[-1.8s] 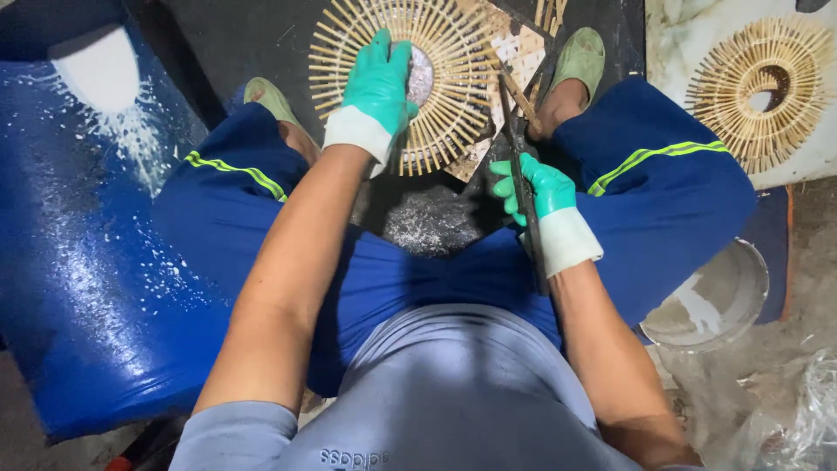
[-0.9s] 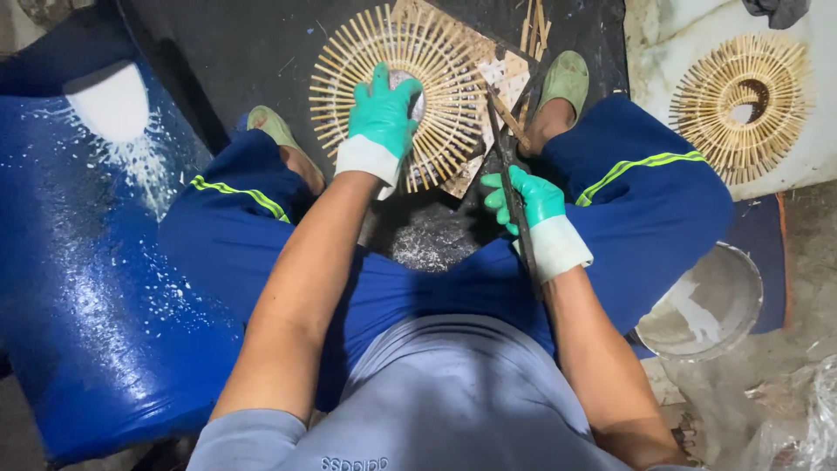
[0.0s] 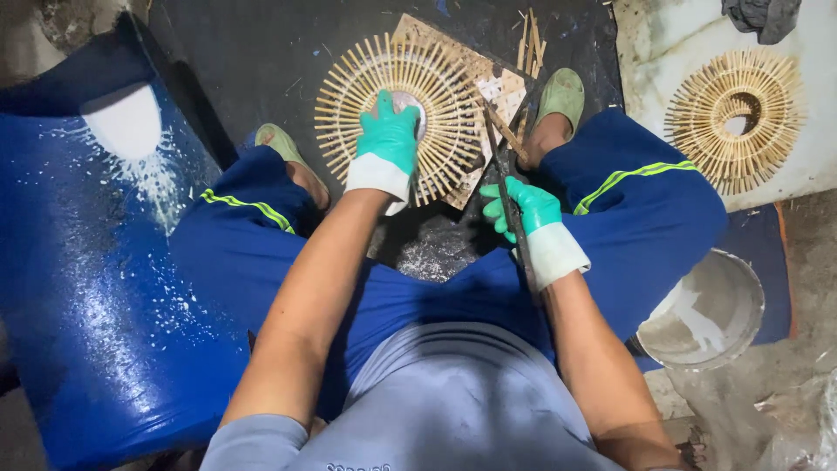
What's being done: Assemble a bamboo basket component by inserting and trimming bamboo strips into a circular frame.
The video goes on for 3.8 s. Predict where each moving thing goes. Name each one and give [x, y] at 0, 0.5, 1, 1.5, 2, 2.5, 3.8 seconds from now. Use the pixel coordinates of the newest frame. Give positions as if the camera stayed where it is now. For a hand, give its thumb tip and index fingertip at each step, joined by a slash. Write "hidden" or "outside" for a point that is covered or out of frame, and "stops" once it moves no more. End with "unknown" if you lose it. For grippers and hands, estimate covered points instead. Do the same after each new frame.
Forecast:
round bamboo spoke ring: [400, 118] [401, 121] [402, 122] [398, 122] [401, 128] [399, 111] [417, 39]
long dark knife: [510, 207] [512, 211] [515, 215] [545, 167] outside [461, 26] hidden
left hand: [409, 137]/[419, 113] [412, 151]/[418, 131] [408, 149]/[413, 142] [332, 150]/[290, 132] [337, 163]/[334, 149] [335, 155]/[331, 140] [340, 125]/[336, 97]
right hand: [512, 178]/[489, 191] [511, 178]/[488, 192] [510, 179]/[488, 192] [543, 157]/[522, 155] [428, 73]/[431, 32] [392, 82]/[395, 40] [528, 102]/[513, 96]

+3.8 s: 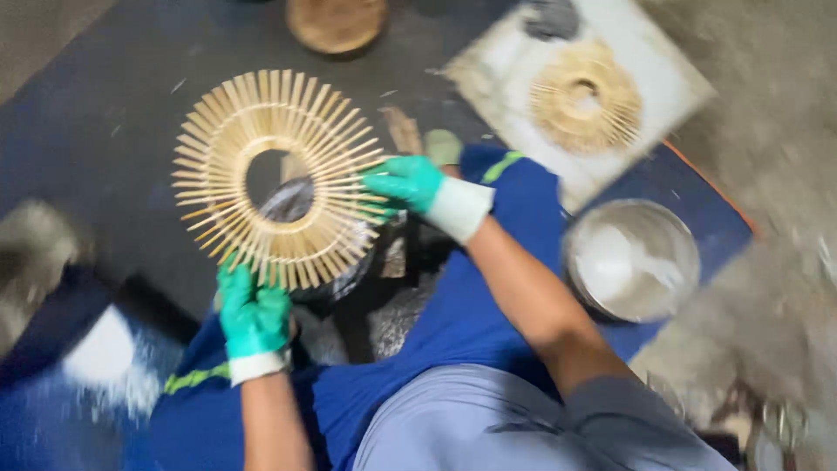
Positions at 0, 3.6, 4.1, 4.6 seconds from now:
round bamboo spoke ring: [279, 181] outside stops
left hand: [245, 270]/[235, 251] [288, 43]/[255, 71] [336, 16]/[312, 40] outside

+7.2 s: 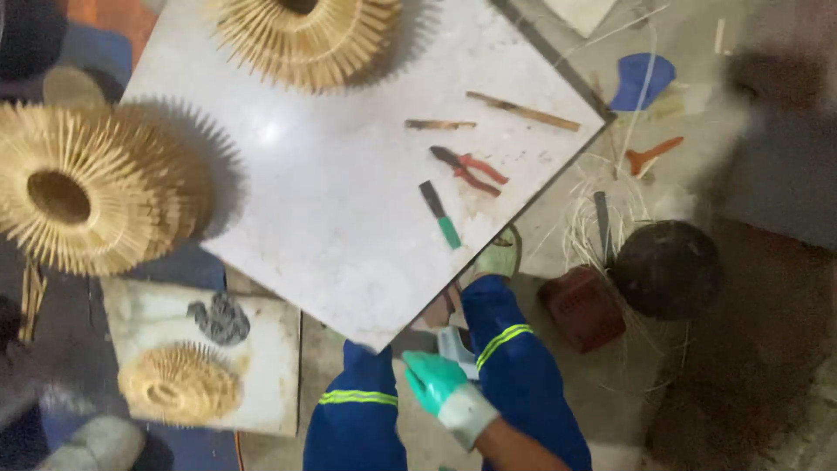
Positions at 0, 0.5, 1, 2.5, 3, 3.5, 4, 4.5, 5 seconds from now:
round bamboo spoke ring: [170, 387] [170, 387] [170, 387] [171, 397] [185, 401] [223, 423] [399, 293] stops

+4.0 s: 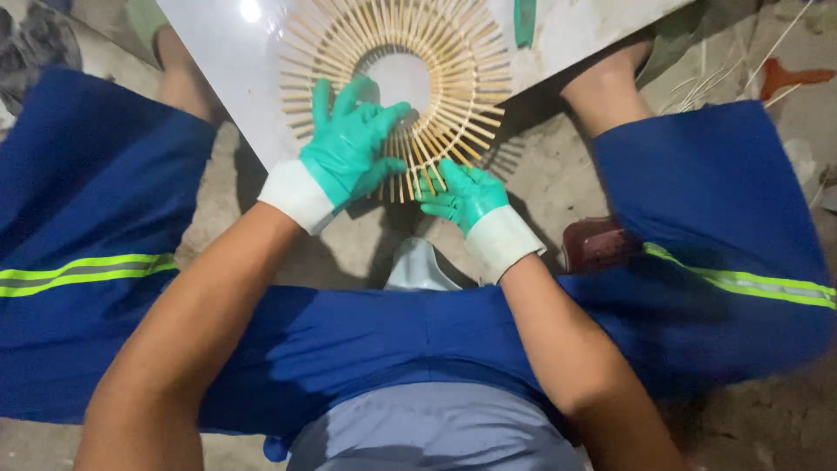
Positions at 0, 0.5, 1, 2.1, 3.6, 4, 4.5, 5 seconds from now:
left hand: [398, 171]/[407, 111] [408, 155]/[412, 109] [396, 151]/[407, 108] [389, 148]/[399, 115] [396, 137]/[401, 104] [380, 140]/[392, 117] [385, 139]/[399, 112] [400, 136]/[407, 104]

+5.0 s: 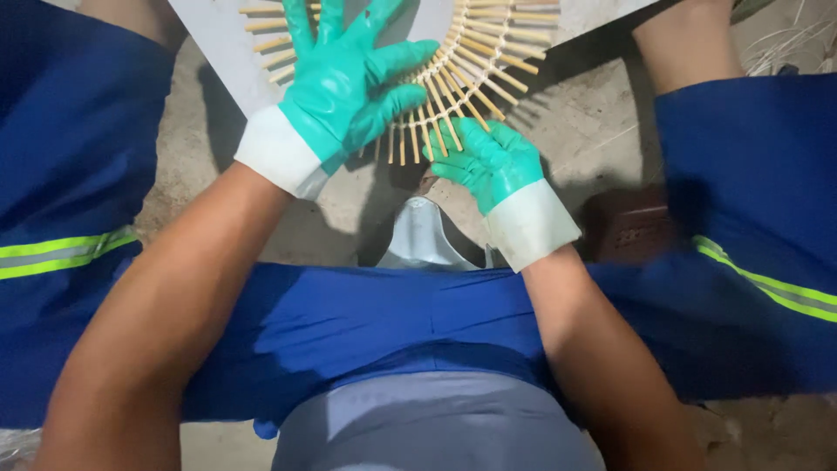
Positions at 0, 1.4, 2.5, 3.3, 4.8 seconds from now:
round bamboo spoke ring: [399, 24] [390, 26] [393, 27] [392, 36] [390, 42]
left hand: [417, 95]/[428, 49] [399, 94]/[412, 60] [416, 96]/[425, 53] [401, 100]/[399, 71] [402, 93]/[411, 60]
right hand: [472, 134]/[460, 125] [468, 136]/[459, 133] [469, 137]/[459, 131] [444, 162]/[448, 141] [462, 130]/[453, 127]

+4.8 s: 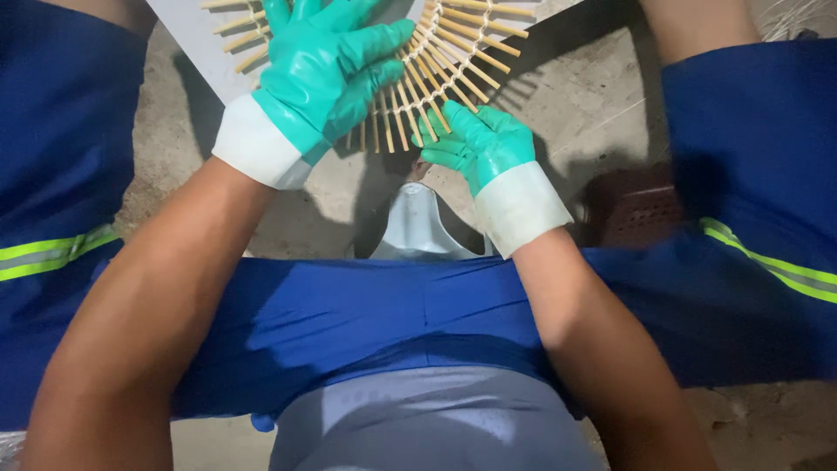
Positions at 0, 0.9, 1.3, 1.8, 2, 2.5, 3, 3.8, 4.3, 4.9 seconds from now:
round bamboo spoke ring: [373, 16] [371, 12] [368, 12] [366, 7] [358, 4] [365, 2] [369, 6] [369, 10] [374, 10] [362, 4]
left hand: [389, 72]/[397, 34] [376, 72]/[388, 32] [382, 75]/[391, 32] [379, 70]/[386, 31] [373, 73]/[383, 25] [368, 74]/[380, 40] [384, 77]/[395, 25] [380, 74]/[397, 29] [380, 71]/[399, 31] [368, 71]/[386, 28]
right hand: [454, 111]/[444, 107] [452, 116]/[443, 117] [449, 117]/[440, 116] [454, 113]/[441, 110] [459, 110]/[446, 105] [464, 107]/[450, 100] [467, 108]/[452, 101] [467, 107]/[458, 102] [452, 124]/[448, 116] [450, 116]/[434, 124]

